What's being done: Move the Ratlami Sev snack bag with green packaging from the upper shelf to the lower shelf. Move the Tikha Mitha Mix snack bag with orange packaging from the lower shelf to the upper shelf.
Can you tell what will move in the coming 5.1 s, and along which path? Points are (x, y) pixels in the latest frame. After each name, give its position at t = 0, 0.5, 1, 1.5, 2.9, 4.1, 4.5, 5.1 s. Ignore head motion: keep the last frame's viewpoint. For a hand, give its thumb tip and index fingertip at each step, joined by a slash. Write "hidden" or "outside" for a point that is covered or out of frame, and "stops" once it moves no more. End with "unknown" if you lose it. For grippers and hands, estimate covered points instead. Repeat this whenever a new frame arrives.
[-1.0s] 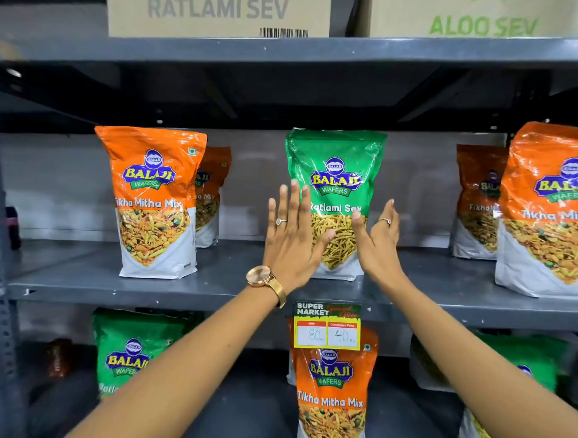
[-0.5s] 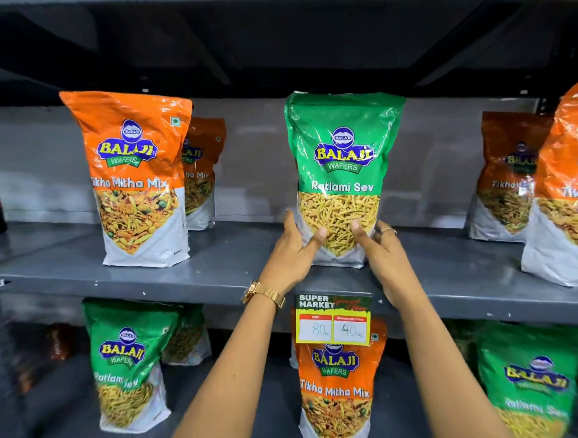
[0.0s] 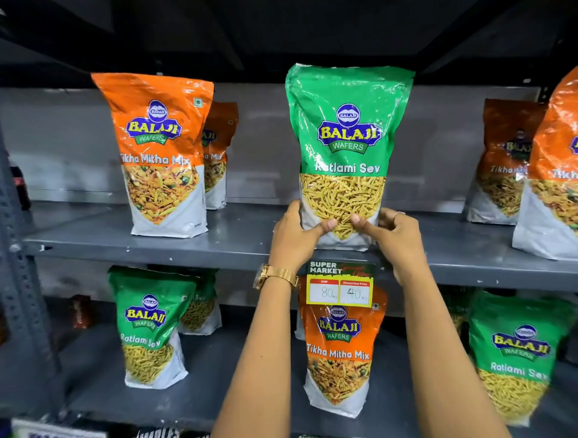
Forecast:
green Ratlami Sev snack bag: (346, 158) (308, 193) (264, 327) (249, 350) (258, 322) stops
orange Tikha Mitha Mix snack bag: (340, 348) (340, 348) (340, 348) (340, 348) (344, 357) (411, 150) (354, 164) (349, 162)
left hand: (336, 218)/(315, 204) (292, 289)/(275, 252) (248, 402)/(220, 340) (247, 407)/(227, 372) (331, 404)/(320, 380) (379, 224)/(359, 207) (339, 208)/(327, 205) (339, 210)/(314, 191)
right hand: (349, 216)/(357, 217) (320, 285)/(334, 264) (263, 405)/(287, 383) (258, 404)/(272, 403) (349, 408)/(364, 390) (415, 228)/(427, 208) (365, 202)/(371, 194) (359, 199)/(374, 190)

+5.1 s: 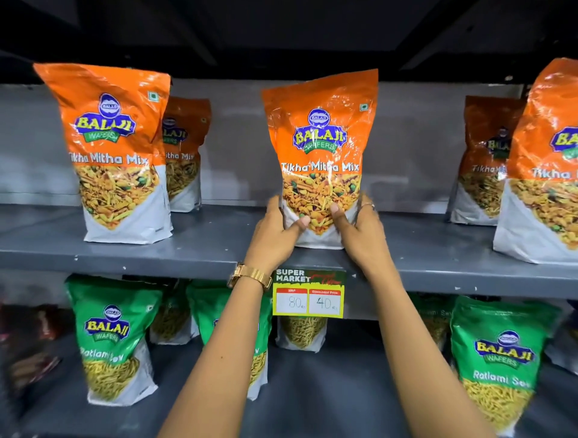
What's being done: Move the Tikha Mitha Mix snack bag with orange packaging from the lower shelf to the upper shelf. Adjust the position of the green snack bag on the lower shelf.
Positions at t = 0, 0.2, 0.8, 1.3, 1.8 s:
green Ratlami Sev snack bag: (221, 325) (221, 325) (221, 325) (258, 336) (293, 343)
orange Tikha Mitha Mix snack bag: (321, 163) (316, 217) stops
left hand: (309, 214)/(286, 194) (289, 212)/(258, 187) (214, 358)/(189, 351) (256, 382)/(244, 374) (293, 388)/(277, 377)
right hand: (331, 202)/(349, 192) (348, 215)/(366, 195) (257, 375)/(276, 354) (277, 390)/(287, 377) (316, 397)/(328, 382)

